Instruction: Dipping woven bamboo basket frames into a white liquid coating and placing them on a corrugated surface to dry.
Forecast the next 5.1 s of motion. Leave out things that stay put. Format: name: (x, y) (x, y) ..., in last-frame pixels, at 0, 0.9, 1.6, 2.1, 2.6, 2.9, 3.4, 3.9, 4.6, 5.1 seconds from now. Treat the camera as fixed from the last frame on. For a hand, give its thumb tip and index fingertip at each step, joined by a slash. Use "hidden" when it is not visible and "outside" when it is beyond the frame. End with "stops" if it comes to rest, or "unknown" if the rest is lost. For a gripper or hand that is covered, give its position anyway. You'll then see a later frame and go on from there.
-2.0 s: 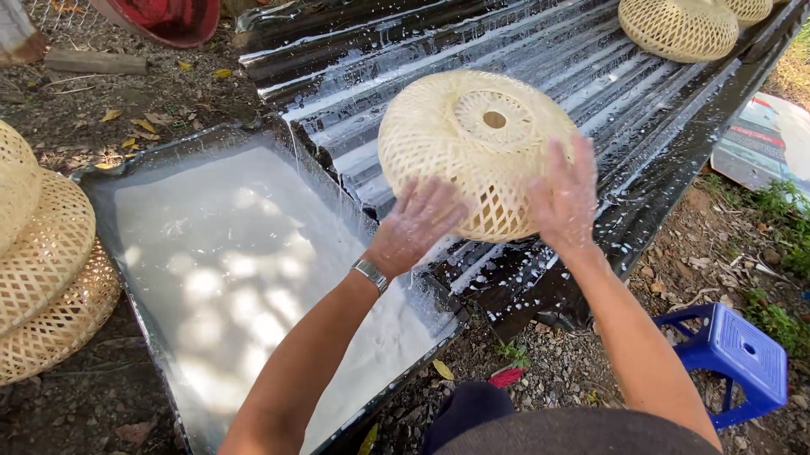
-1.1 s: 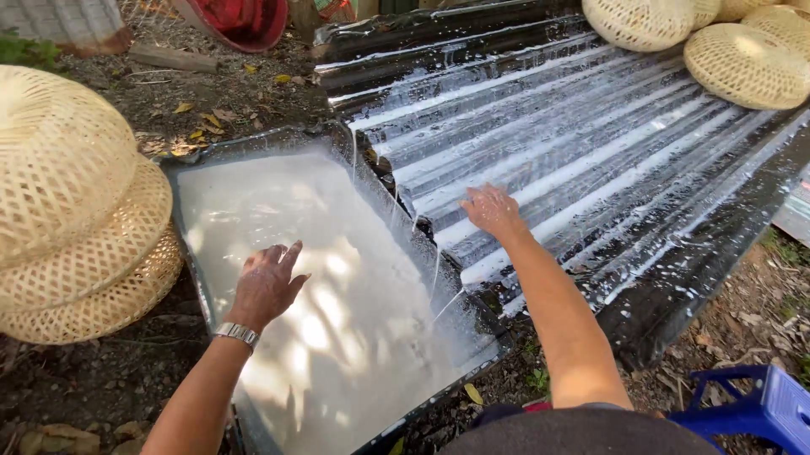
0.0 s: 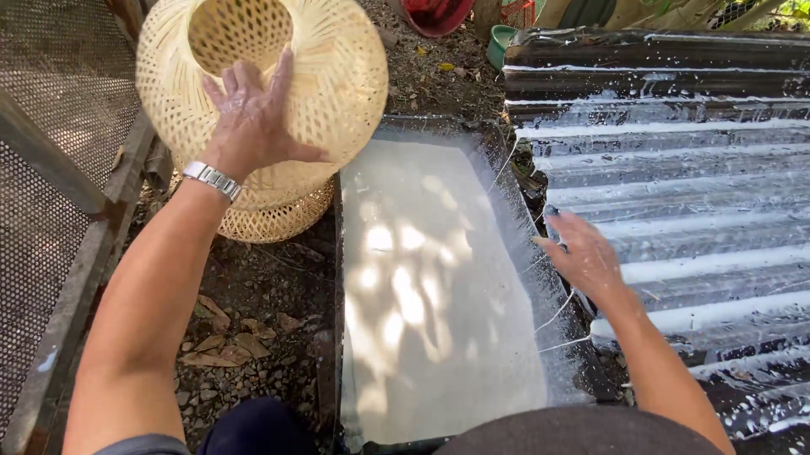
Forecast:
round woven bamboo basket frame: (262, 78) (452, 263) (441, 282) (446, 268) (488, 298) (461, 298) (442, 285) (449, 255) (772, 232) outside
left hand: (326, 170)/(280, 53) (375, 256)/(375, 263) (358, 296)/(372, 299) (433, 250)/(409, 229) (499, 325)/(506, 300) (390, 291)/(392, 276) (414, 266)/(388, 274) (426, 260)/(363, 225) (644, 215)/(617, 183) outside
right hand: (544, 240)/(555, 218) (479, 289)/(506, 274) (457, 302)/(490, 281) (474, 289)/(461, 302) (557, 285)/(532, 281) (519, 305)/(515, 307) (495, 301)/(459, 303) (504, 270)/(462, 262) outside/(770, 244) outside

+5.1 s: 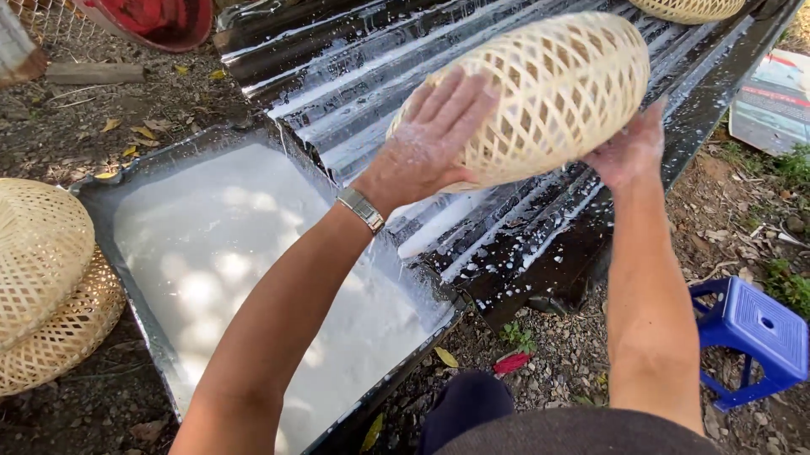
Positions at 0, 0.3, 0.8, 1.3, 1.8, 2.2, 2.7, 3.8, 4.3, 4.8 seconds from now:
round woven bamboo basket frame: (521, 101) (519, 140) (565, 61) (597, 5) stops
round woven bamboo basket frame: (28, 259) (28, 259) (28, 259) (28, 259) (28, 259) outside outside (264, 319) (278, 332) (262, 291)
left hand: (473, 181)/(482, 88) (436, 186)/(481, 175) (289, 264)/(299, 216) (157, 329)/(129, 283) (34, 321)/outside (46, 342)/outside outside (216, 342)/(206, 320) (212, 339)/(237, 360) (282, 253)/(255, 233)
right hand: (654, 102)/(607, 97) (601, 146)/(631, 101) (550, 151)/(559, 104) (431, 195)/(434, 166) (432, 222)/(443, 194) (404, 260)/(404, 236) (226, 300)/(240, 273) (341, 304)/(329, 294) (353, 324)/(331, 306) (327, 305)/(326, 315)

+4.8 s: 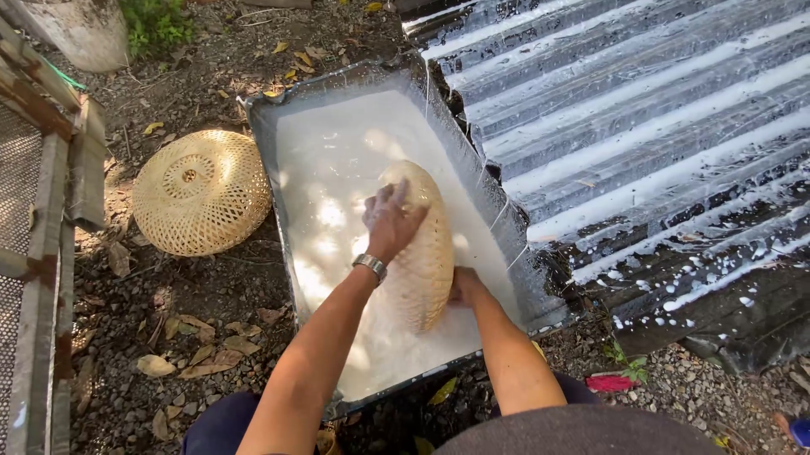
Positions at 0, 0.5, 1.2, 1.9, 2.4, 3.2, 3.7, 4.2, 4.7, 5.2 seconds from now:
round woven bamboo basket frame: (409, 248) (440, 263) (407, 250) (375, 135) (623, 56) (612, 105) outside stops
round woven bamboo basket frame: (202, 192) (202, 192) (202, 192) (202, 192) (202, 192) (202, 192) (202, 192) (202, 192) (202, 192) (179, 206)
left hand: (427, 210)/(404, 182) (388, 267)/(347, 276) (378, 239)/(352, 238) (437, 150)/(352, 52) (723, 151)/outside (459, 222)/(471, 175) (350, 234)/(341, 188) (268, 235)/(238, 210) (243, 225)/(201, 188) (240, 242)/(196, 185)
right hand: (443, 267)/(438, 275) (508, 227)/(500, 224) (457, 269)/(431, 285) (460, 193)/(401, 192) (554, 139)/(536, 139) (567, 221)/(542, 193) (509, 138)/(522, 112) (527, 168)/(539, 153) (560, 174)/(544, 164) (561, 179)/(551, 171)

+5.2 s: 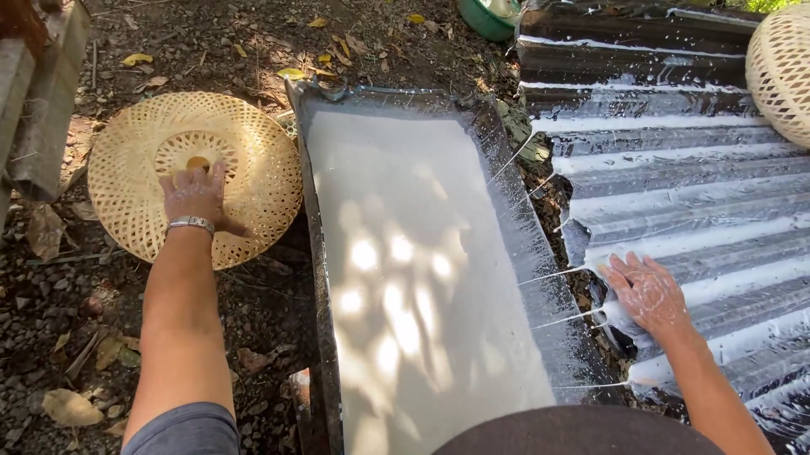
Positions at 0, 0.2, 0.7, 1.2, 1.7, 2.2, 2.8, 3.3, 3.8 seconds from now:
round woven bamboo basket frame: (195, 179) (185, 171) (198, 232) (193, 274) (499, 329) (442, 345) (419, 334) (425, 343) (441, 328)
left hand: (253, 240)/(219, 157) (250, 240)/(216, 157) (258, 249)/(226, 187) (181, 266)/(133, 236) (438, 336)/(417, 246) (451, 369)/(446, 309) (380, 293)/(348, 264) (347, 278)/(346, 300) (453, 267)/(419, 222)
right hand: (615, 281)/(604, 267) (608, 276)/(599, 262) (589, 263)/(597, 249) (585, 262)/(588, 242) (644, 287)/(594, 234) (480, 321)/(481, 301) (461, 334)/(478, 316) (472, 328)/(467, 325) (485, 311)/(460, 316)

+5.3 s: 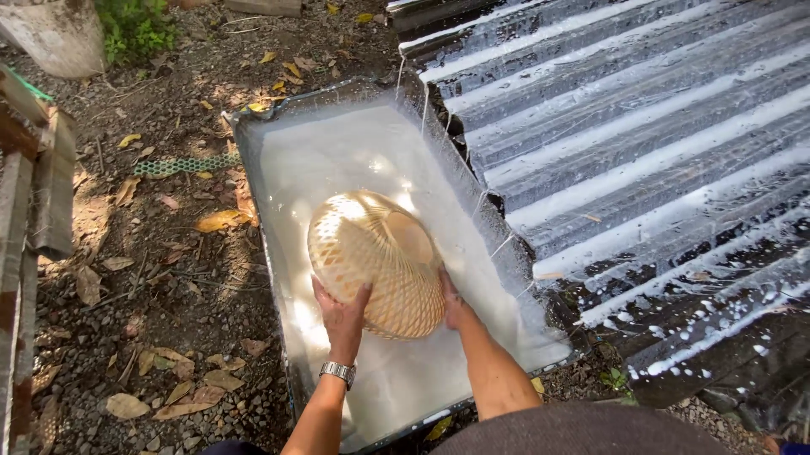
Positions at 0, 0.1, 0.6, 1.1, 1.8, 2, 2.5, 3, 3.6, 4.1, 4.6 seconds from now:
round woven bamboo basket frame: (376, 264) (382, 263) (376, 259) (468, 161) (685, 262) stops
round woven bamboo basket frame: hidden hidden hidden hidden outside outside outside outside outside outside (634, 336)
left hand: (365, 284)/(316, 279) (383, 271)/(320, 254) (382, 233)/(316, 217) (444, 146)/(366, 111) (701, 161)/(646, 153) (579, 193)/(549, 211) (466, 212)/(443, 242) (498, 364)/(489, 342) (448, 361)/(457, 343) (437, 351)/(437, 330) (397, 271)/(406, 271)
right hand: (442, 267)/(436, 284) (445, 270)/(433, 290) (466, 264)/(427, 290) (639, 174)/(604, 221) (692, 158)/(679, 181) (632, 160)/(612, 191) (531, 196)/(531, 198) (721, 453)/(720, 452) outside outside (520, 381)/(606, 317)

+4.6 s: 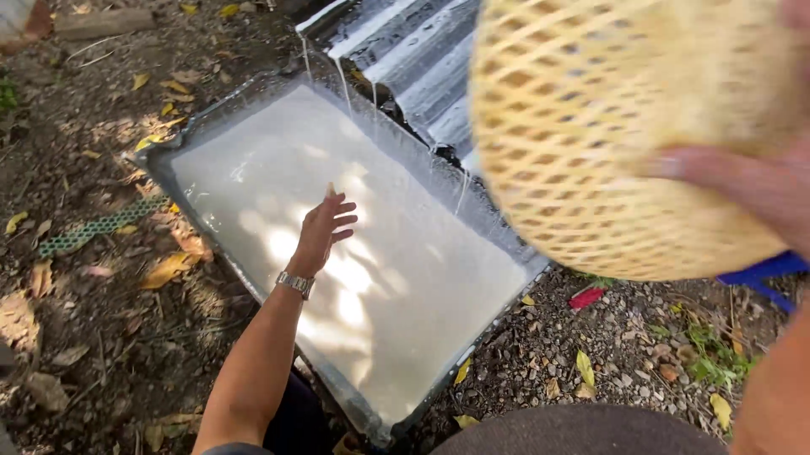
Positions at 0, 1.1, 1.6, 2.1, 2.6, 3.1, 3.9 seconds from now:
round woven bamboo basket frame: (645, 126) (363, 262) (359, 257) (389, 253) (411, 271) (376, 273) (330, 237)
left hand: (329, 195)/(344, 199) (317, 240)/(321, 256) (313, 228)/(319, 252) (417, 230)/(407, 198) (388, 267)/(374, 259) (320, 239)/(327, 273) (315, 205)/(252, 170)
right hand: (575, 178)/(656, 37) (375, 264)/(401, 225) (376, 264)/(402, 234) (464, 226)/(453, 234) (472, 237)/(492, 224) (459, 251)/(436, 260) (418, 228)/(377, 236)

